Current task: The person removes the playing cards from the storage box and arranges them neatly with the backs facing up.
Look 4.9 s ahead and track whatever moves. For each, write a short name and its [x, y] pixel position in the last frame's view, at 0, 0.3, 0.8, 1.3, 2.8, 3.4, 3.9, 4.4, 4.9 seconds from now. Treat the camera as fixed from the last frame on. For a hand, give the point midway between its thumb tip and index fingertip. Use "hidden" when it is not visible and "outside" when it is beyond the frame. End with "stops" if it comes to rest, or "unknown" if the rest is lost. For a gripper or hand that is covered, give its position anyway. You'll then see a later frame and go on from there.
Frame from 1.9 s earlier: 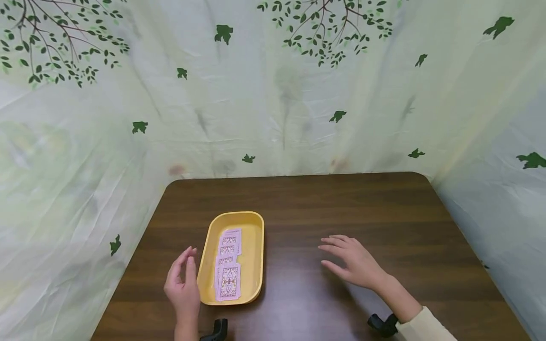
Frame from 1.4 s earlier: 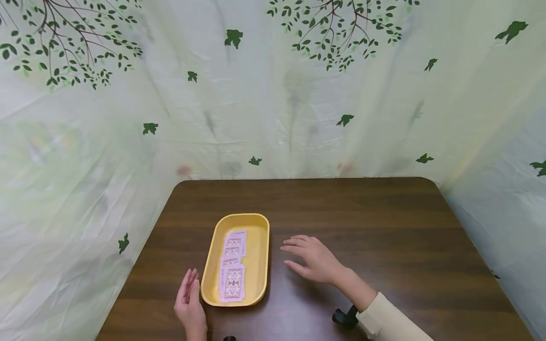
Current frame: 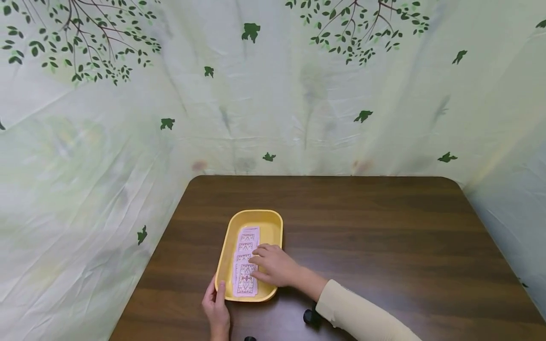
right hand: [243, 268] [231, 271] [230, 280] [229, 279] [229, 278] [230, 282] [231, 283] [228, 285] [232, 273]

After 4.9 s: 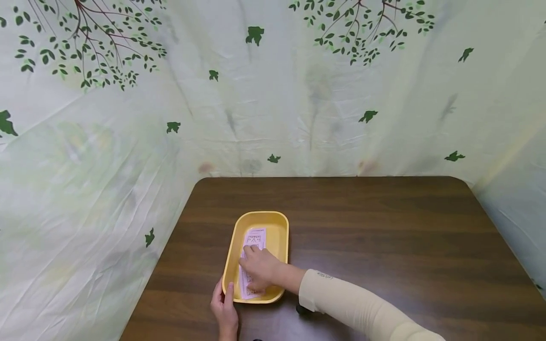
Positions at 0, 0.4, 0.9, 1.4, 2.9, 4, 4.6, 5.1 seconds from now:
pink-backed playing card: [248, 272] [257, 252] [280, 231] [299, 228] [303, 236] stops
right hand: [238, 275] [246, 255] [267, 233] [285, 229] [289, 236] [288, 228] [285, 214] [256, 228]

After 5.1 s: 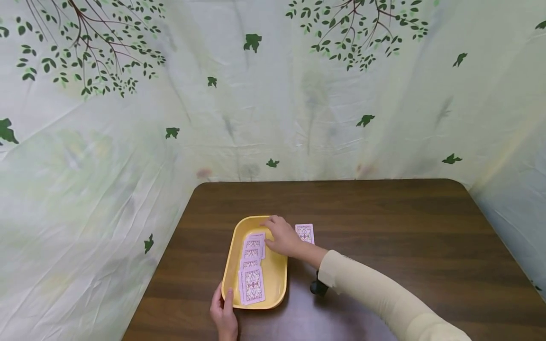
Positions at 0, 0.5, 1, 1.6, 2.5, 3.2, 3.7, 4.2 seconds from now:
right hand: [255, 232] [240, 267] [242, 283] [240, 286] [240, 285] [241, 288] [239, 288] [235, 284]

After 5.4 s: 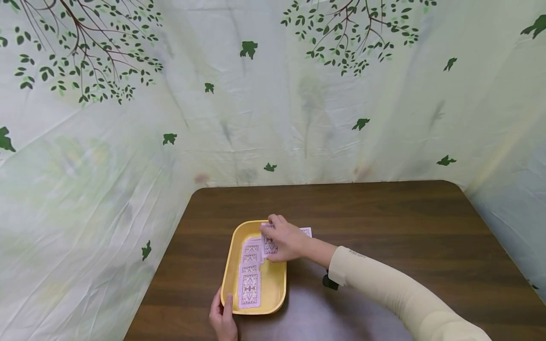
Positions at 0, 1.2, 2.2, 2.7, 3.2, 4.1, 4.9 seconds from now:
pink-backed playing card: [271, 242] [324, 244] stops
right hand: [255, 243] [310, 245] [311, 244] [311, 244] [309, 241] [280, 226] [247, 251]

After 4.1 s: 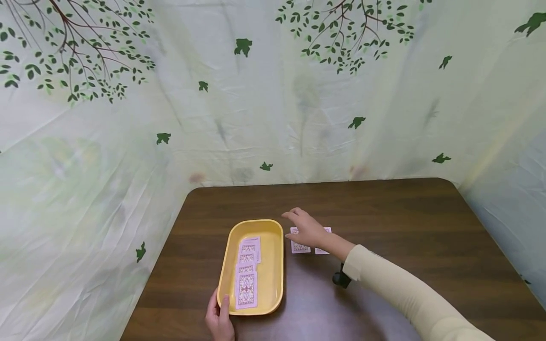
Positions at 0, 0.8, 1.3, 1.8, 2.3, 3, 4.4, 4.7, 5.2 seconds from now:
right hand: [276, 226] [244, 252] [236, 268] [234, 283] stops

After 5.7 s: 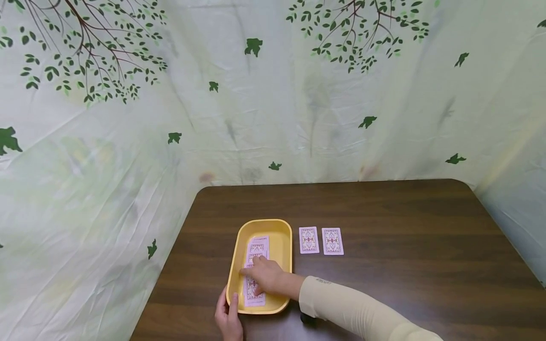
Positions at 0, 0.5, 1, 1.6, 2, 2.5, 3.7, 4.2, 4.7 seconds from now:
pink-backed playing card: [253, 287] [253, 288] [253, 284] [263, 257] [295, 237] [338, 246] [358, 243] stops
right hand: [239, 284] [241, 286] [244, 284] [251, 258] [280, 237] [324, 246] [343, 242] [343, 240] [342, 236]

